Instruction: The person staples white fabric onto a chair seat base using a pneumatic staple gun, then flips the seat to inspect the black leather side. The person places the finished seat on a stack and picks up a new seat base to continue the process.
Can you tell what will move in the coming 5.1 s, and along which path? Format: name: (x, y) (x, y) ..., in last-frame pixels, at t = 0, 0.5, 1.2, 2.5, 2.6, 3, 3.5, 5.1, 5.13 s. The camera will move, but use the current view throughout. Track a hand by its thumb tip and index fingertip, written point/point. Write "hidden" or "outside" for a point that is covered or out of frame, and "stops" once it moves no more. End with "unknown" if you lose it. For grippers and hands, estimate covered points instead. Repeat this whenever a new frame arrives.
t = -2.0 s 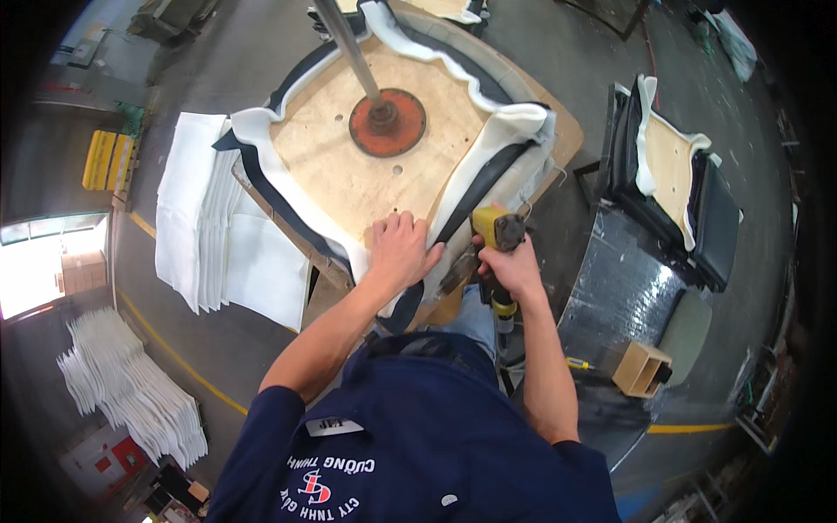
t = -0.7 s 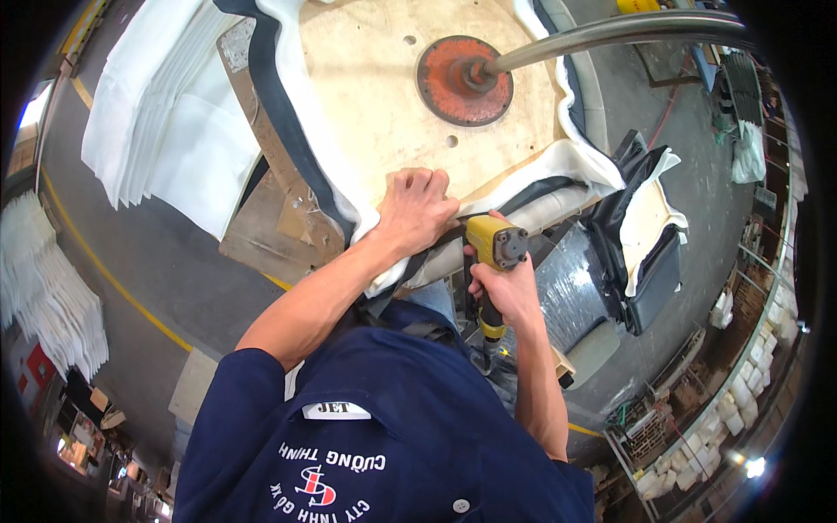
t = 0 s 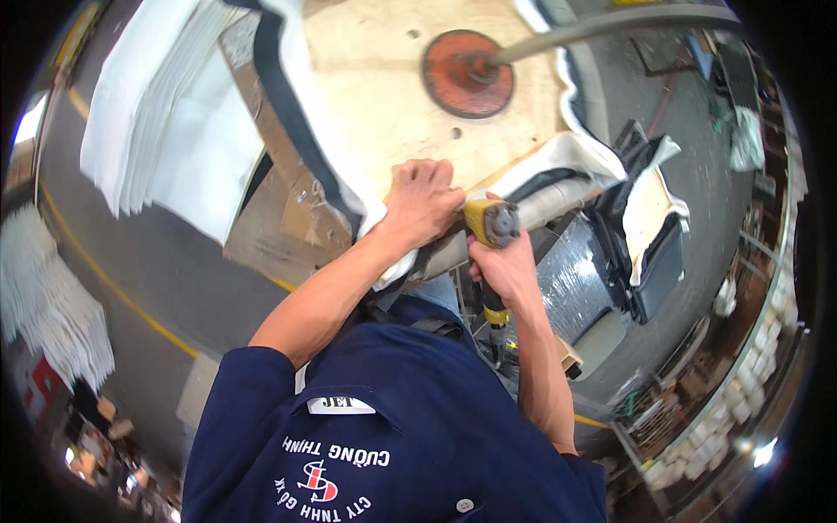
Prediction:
yellow pneumatic staple gun: (490, 238) (553, 243) (544, 221) (548, 217) (545, 216) (538, 210) (527, 223) (517, 230) (515, 229)
left hand: (453, 214)/(451, 204) (447, 208)/(468, 186) (480, 232)/(509, 206) (474, 235)/(505, 207) (479, 235)/(507, 204) (484, 235)/(505, 204) (486, 239)/(497, 211) (463, 259)/(479, 219) (463, 259)/(479, 218)
right hand: (475, 244)/(484, 202) (540, 243)/(542, 221) (532, 225)/(530, 204) (535, 222)/(535, 191) (534, 224)/(539, 181) (525, 217)/(522, 202) (512, 230)/(520, 186) (504, 243)/(511, 186) (502, 243)/(509, 186)

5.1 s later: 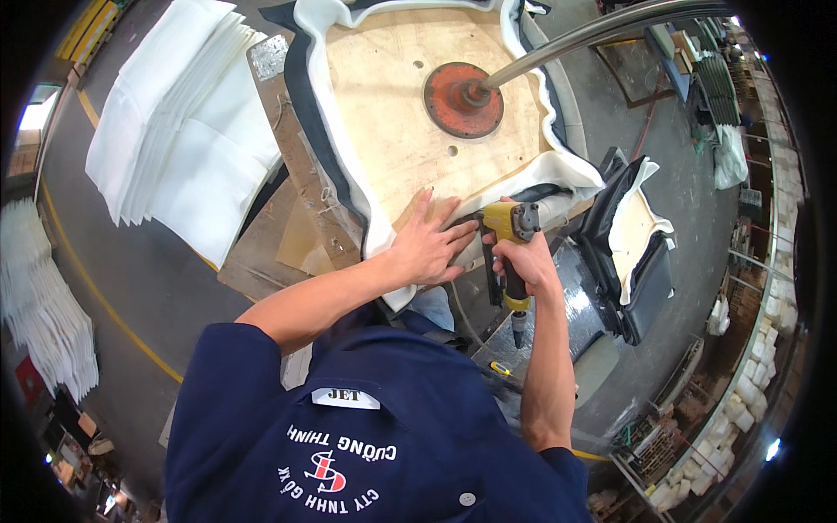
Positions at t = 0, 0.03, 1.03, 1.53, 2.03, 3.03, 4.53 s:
yellow pneumatic staple gun: (507, 238) (506, 237) (507, 238) (506, 241) (505, 242) (509, 256) (503, 296)
plywood chair seat with white padding and black leather: (442, 128) (441, 127) (443, 129) (443, 126) (441, 130) (440, 127) (464, 131)
left hand: (458, 271)/(472, 233) (458, 270)/(471, 233) (458, 270)/(471, 232) (457, 270)/(471, 235) (456, 270)/(469, 237) (437, 274)/(445, 246) (469, 235)/(466, 221)
right hand: (496, 249)/(500, 200) (494, 249)/(498, 200) (496, 251)/(499, 205) (493, 252)/(499, 208) (490, 248)/(495, 212) (492, 272)/(503, 220) (486, 303)/(522, 272)

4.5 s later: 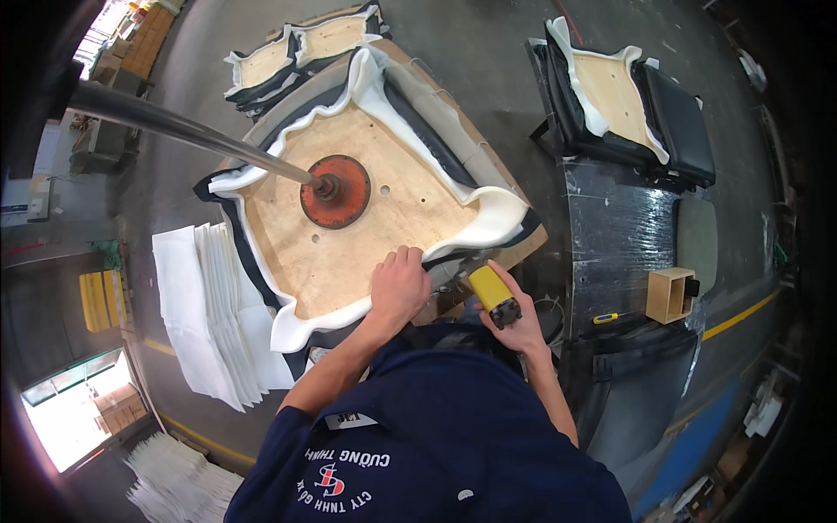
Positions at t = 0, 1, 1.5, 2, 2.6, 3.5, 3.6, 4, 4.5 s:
yellow pneumatic staple gun: (494, 295) (436, 256) (436, 231) (452, 209) (465, 290) (427, 318) (419, 315) (416, 303) (412, 294)
left hand: (428, 271)/(417, 264) (423, 247)/(408, 245) (416, 233)/(405, 233) (377, 322)/(369, 315) (397, 320)/(398, 303) (387, 296)/(366, 297) (386, 292)/(366, 292) (392, 285)/(374, 290) (391, 277)/(377, 287)
right hand: (486, 312)/(493, 263) (439, 275)/(437, 226) (441, 244)/(434, 210) (455, 223)/(444, 184) (454, 304)/(454, 256) (416, 338)/(417, 288) (409, 334)/(410, 284) (405, 321)/(406, 275) (400, 310)/(401, 269)

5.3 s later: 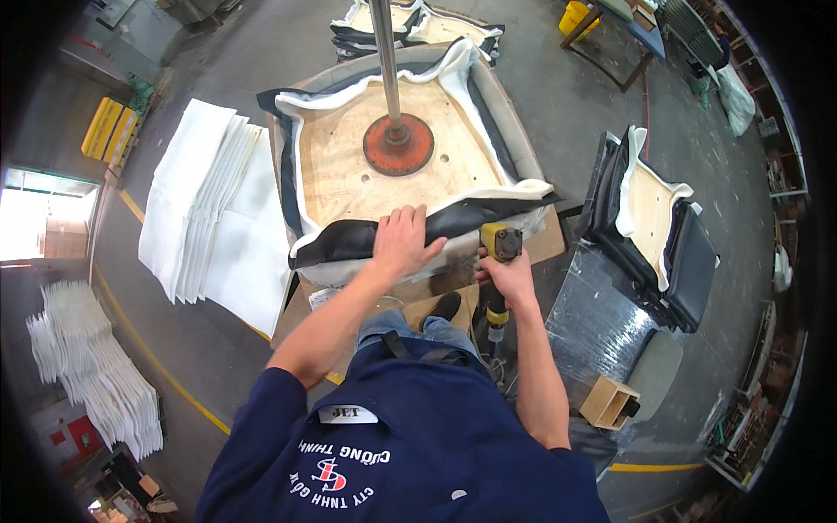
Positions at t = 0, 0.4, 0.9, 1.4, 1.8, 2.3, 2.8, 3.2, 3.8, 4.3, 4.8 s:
yellow pneumatic staple gun: (498, 254) (499, 248) (487, 233) (482, 229) (497, 237) (484, 229) (480, 223) (475, 229) (487, 236) (478, 226) (471, 229)
left hand: (440, 239)/(418, 205) (450, 229)/(426, 221) (454, 220)/(439, 225) (451, 212)/(440, 220) (440, 243)/(420, 227) (449, 221)/(434, 226) (447, 214)/(433, 224) (444, 213)/(432, 225) (444, 226)/(427, 226) (441, 216)/(426, 223) (440, 213)/(428, 221)
right hand: (483, 264)/(490, 239) (481, 259)/(490, 224) (471, 243)/(475, 212) (468, 241)/(472, 207) (481, 251)/(491, 210) (470, 246)/(475, 205) (466, 239)/(471, 201) (460, 246)/(465, 207) (470, 250)/(478, 206) (462, 243)/(467, 203) (459, 245)/(462, 204)

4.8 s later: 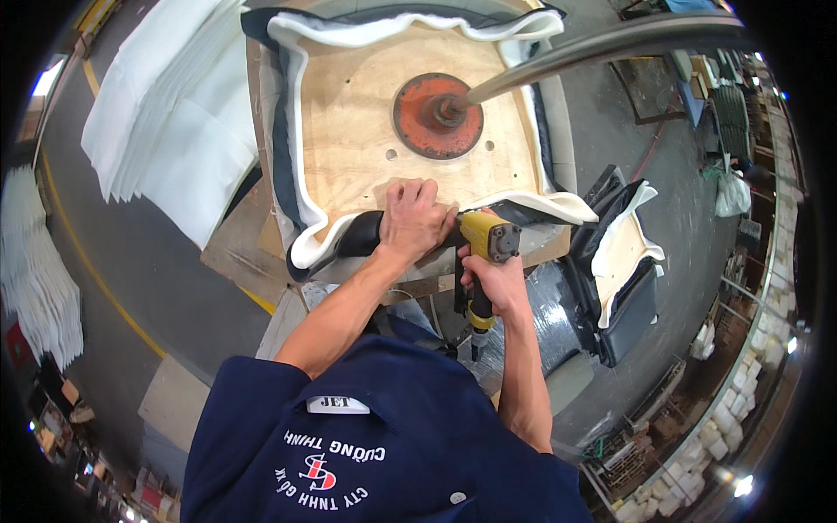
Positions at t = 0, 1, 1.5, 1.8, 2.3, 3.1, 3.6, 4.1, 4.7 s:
yellow pneumatic staple gun: (485, 250) (486, 251) (494, 265) (487, 262) (482, 251) (480, 253) (478, 266) (477, 259) (469, 258)
left hand: (455, 214)/(437, 214) (452, 218)/(435, 216) (449, 232)/(427, 219) (447, 224)/(426, 220) (450, 217)/(432, 215) (448, 221)/(432, 218) stops
right hand: (468, 265)/(483, 215) (466, 270)/(477, 216) (475, 279)/(495, 228) (466, 278)/(480, 222) (465, 265)/(478, 213) (460, 268)/(474, 216) (458, 279)/(477, 223) (458, 272)/(474, 221) (450, 272)/(464, 222)

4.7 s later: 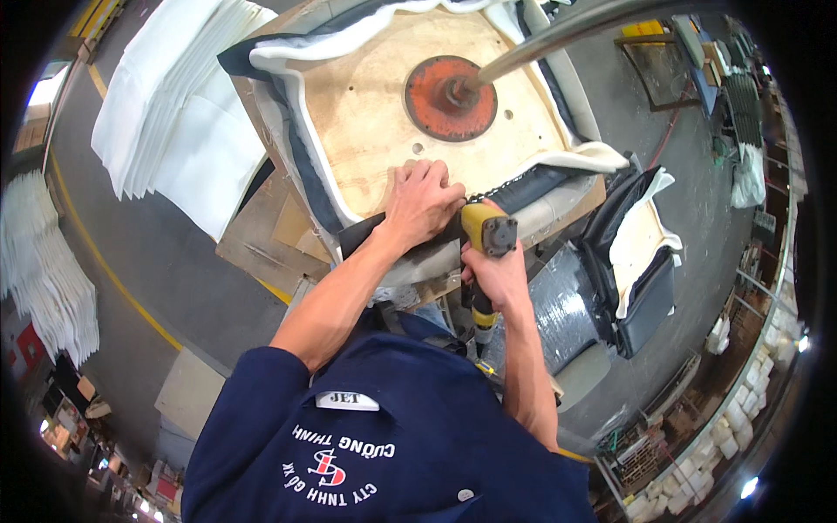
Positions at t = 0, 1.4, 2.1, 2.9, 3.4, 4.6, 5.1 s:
yellow pneumatic staple gun: (487, 242) (474, 245) (470, 245) (467, 336) (471, 304) (481, 241) (500, 247)
plywood chair seat with white padding and black leather: (432, 124) (427, 126) (428, 127) (435, 122) (444, 124) (438, 123) (451, 115)
left hand: (458, 206)/(452, 199) (442, 223)/(452, 170) (438, 219)/(453, 173) (417, 232)/(414, 220) (434, 236)/(430, 224) (450, 215)/(455, 208) (466, 205)/(461, 191)
right hand: (467, 257)/(480, 206) (453, 257)/(471, 204) (450, 258)/(464, 210) (452, 346)/(481, 309) (449, 318)/(478, 273) (473, 257)/(491, 219) (484, 265)/(503, 223)

